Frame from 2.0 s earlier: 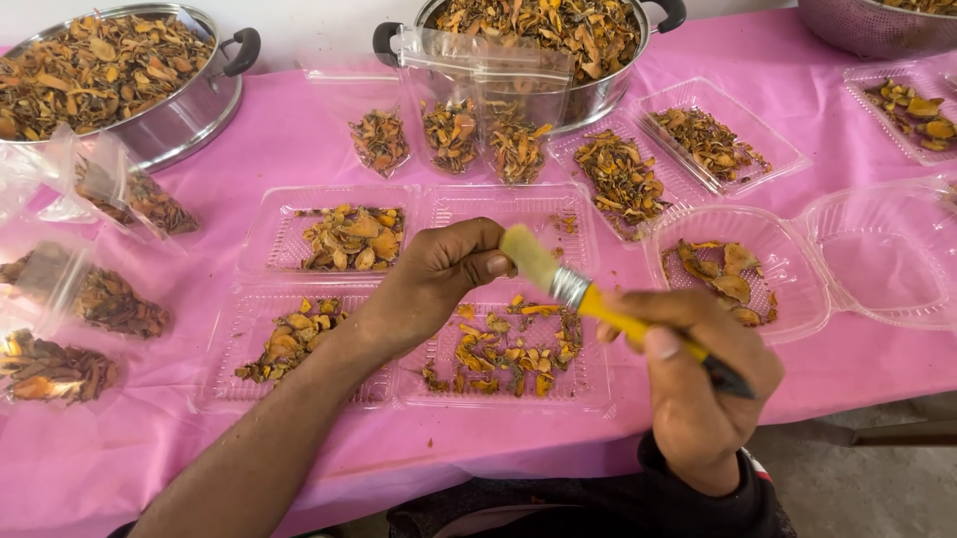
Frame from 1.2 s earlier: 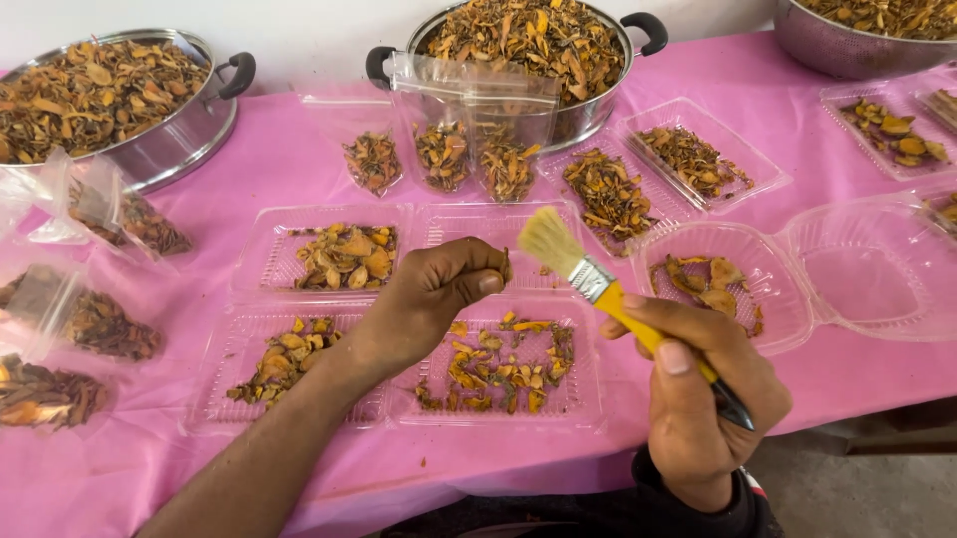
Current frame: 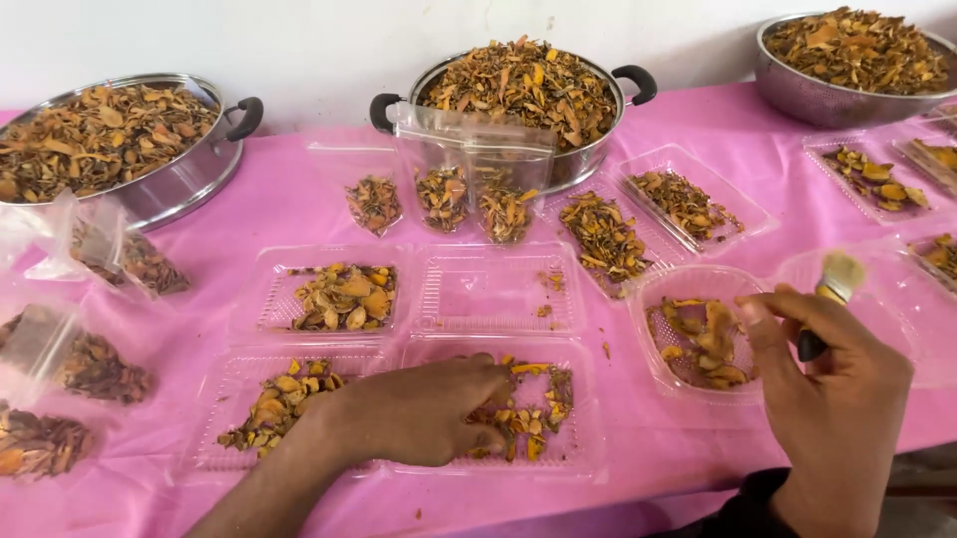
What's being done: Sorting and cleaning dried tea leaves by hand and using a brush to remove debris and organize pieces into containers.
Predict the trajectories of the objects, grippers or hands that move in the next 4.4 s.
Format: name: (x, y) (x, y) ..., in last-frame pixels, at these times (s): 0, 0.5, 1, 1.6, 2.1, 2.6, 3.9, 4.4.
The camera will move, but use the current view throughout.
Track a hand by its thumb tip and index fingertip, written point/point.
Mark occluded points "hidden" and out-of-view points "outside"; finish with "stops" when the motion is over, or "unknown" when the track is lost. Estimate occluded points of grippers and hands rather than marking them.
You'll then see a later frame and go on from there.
yellow-handled paintbrush: (822, 311) (648, 369) (631, 391) (633, 379) (655, 334) (704, 298) (734, 309) (820, 331)
small dried leaf piece: hidden hidden (510, 341) (504, 305) (504, 323) hidden hidden hidden
left hand: (496, 433)/(475, 422) (503, 365)/(501, 376) (505, 342)/(494, 351) (490, 316)/(492, 331) (496, 325)/(503, 342) (520, 345)/(511, 357) (516, 432)/(530, 442) (636, 313)/(605, 336)
right hand: (748, 308)/(757, 294) (749, 423)/(659, 371) (731, 397)/(658, 393) (744, 422)/(651, 399) (698, 382)/(652, 358) (685, 307)/(683, 302) (758, 326)/(721, 321) (893, 367)/(857, 366)

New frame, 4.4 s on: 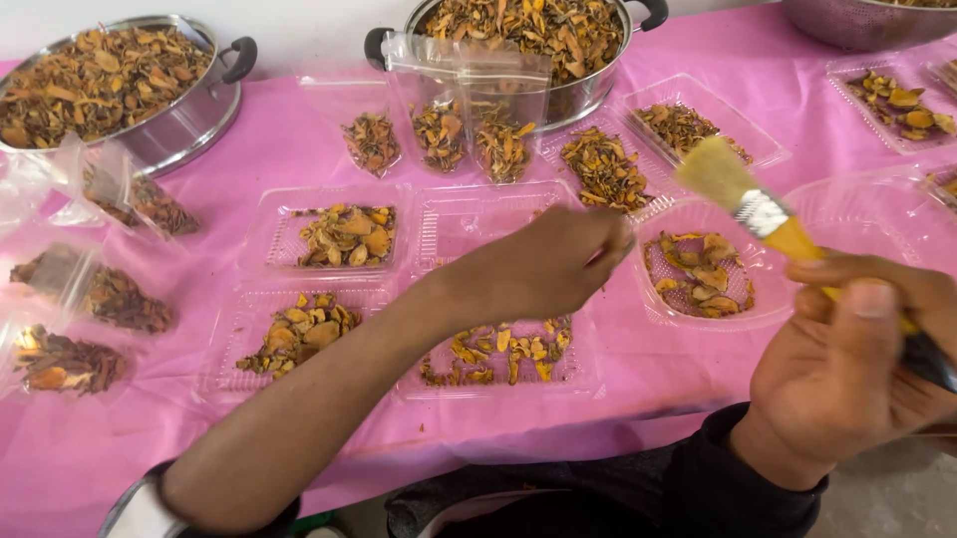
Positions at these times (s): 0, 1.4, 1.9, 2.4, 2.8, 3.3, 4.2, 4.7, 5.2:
yellow-handled paintbrush: (810, 257) (568, 295) (526, 291) (466, 373) (500, 308) (497, 327) (543, 337) (562, 342) (597, 345)
bunch of dried leaf bits: (499, 353) (495, 348) (480, 356) (452, 323) (455, 361) (457, 352) (460, 352) (458, 355) (482, 362)
left hand: (627, 248)/(595, 271) (436, 346)/(428, 308) (430, 347)/(429, 305) (443, 358)/(434, 323) (434, 357)/(435, 322) (436, 358)/(434, 311) (436, 357)/(432, 312) (438, 363)/(446, 318) (446, 390)/(456, 351)
right hand: (880, 289)/(846, 292) (518, 292)/(554, 315) (476, 289)/(520, 308) (435, 380)/(484, 384) (439, 331)/(507, 336) (446, 356)/(484, 361) (485, 332)/(550, 343) (561, 313)/(560, 341) (616, 319)/(596, 339)

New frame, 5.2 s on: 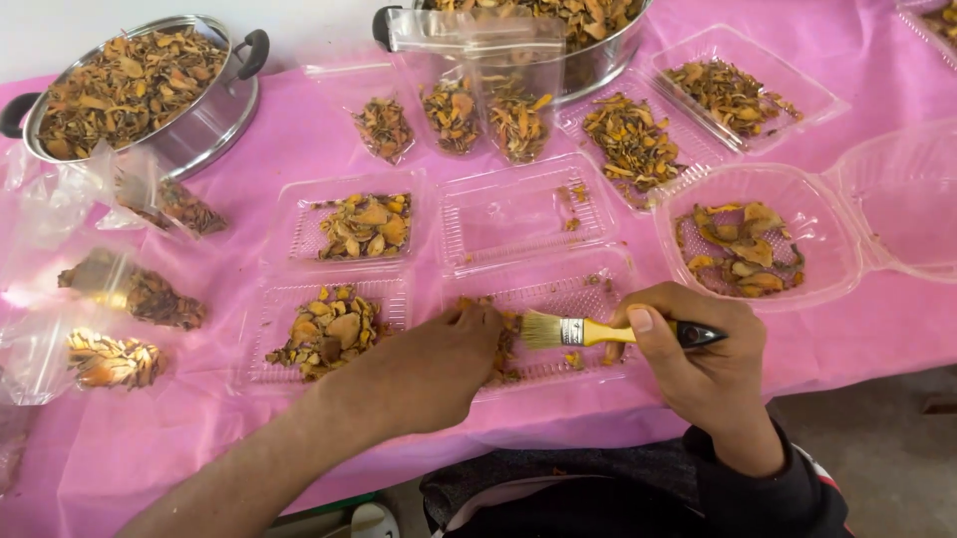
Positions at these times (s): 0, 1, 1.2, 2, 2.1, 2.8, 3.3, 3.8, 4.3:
yellow-handled paintbrush: (616, 332) (647, 303) (646, 305) (607, 322) (605, 331) (601, 363) (587, 377) (645, 371) (577, 366)
tan dried leaf piece: hidden (510, 290) (492, 284) (495, 287) (501, 291) (480, 266) (664, 165) hidden hidden
left hand: (466, 377)/(475, 338) (500, 292)/(534, 279) (498, 281)/(535, 256) (500, 303)/(521, 244) (506, 304)/(529, 242) (477, 284)/(521, 229) (670, 186)/(670, 185) (575, 245)/(574, 247) (490, 359)/(498, 329)
right hand: (635, 303)/(615, 325) (701, 271)/(658, 290) (697, 278)/(657, 295) (645, 350)/(615, 325) (648, 379)/(621, 334) (635, 424)/(616, 378) (621, 406)/(593, 380) (690, 400)/(657, 370) (600, 393)/(577, 364)

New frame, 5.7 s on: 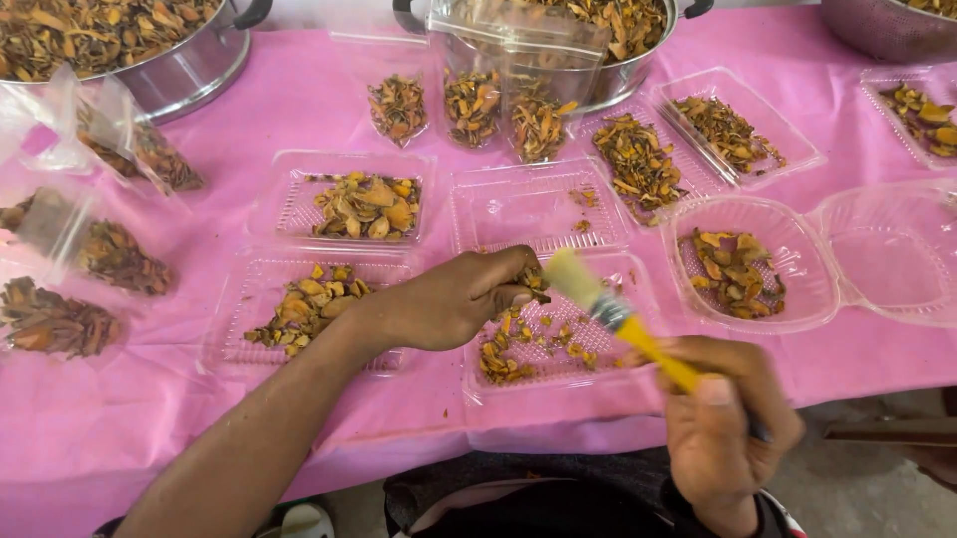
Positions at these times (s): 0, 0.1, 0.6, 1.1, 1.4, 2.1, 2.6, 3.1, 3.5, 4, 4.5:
yellow-handled paintbrush: (646, 341) (630, 357) (655, 347) (652, 375) (636, 381) (640, 397) (619, 387) (614, 396) (639, 398) (667, 382) (608, 380)
bunch of dried leaf bits: (532, 284) (529, 285) (531, 292) (529, 292) (530, 283) (532, 274) (541, 272) (602, 273) hidden hidden hidden
left hand: (529, 290)/(510, 300) (526, 293)/(508, 302) (525, 301)/(512, 308) (526, 299)/(519, 309) (527, 293)/(511, 305) (531, 284)/(527, 295) (533, 287)/(531, 299) (603, 278)/(589, 292) (738, 271)/(781, 229) (541, 403)/(525, 322) (527, 403)/(505, 333)
right hand: (703, 379)/(665, 349) (696, 379)/(655, 355) (695, 383)/(659, 352) (712, 399)/(671, 365) (700, 411)/(657, 372) (690, 439)/(647, 399) (668, 434)/(641, 391) (646, 418)/(617, 391) (668, 417)/(638, 386) (672, 397)/(656, 384) (570, 381)/(571, 369)

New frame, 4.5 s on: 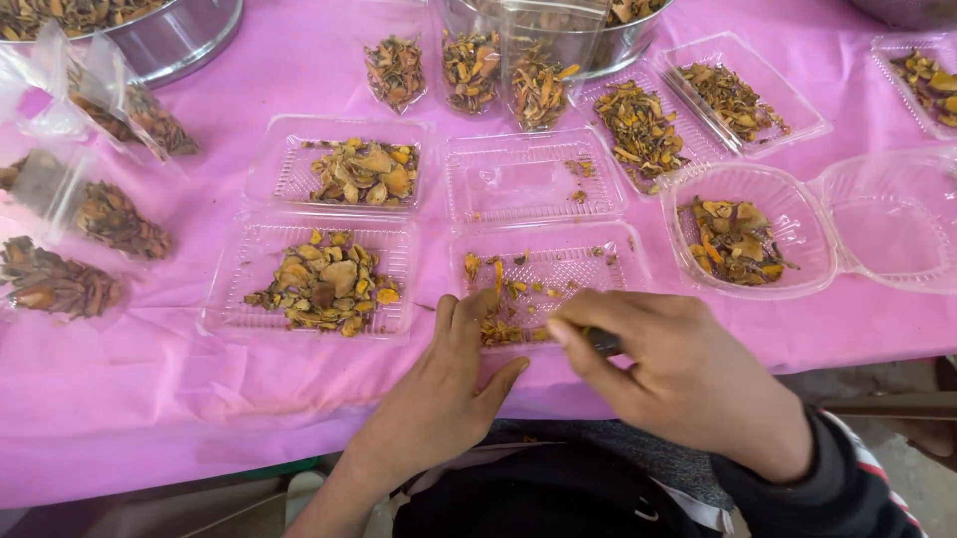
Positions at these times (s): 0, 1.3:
yellow-handled paintbrush: (595, 339) (516, 293)
left hand: (519, 366)/(498, 299) (482, 339)/(478, 305)
right hand: (558, 340)/(559, 329) (483, 303)/(499, 305)

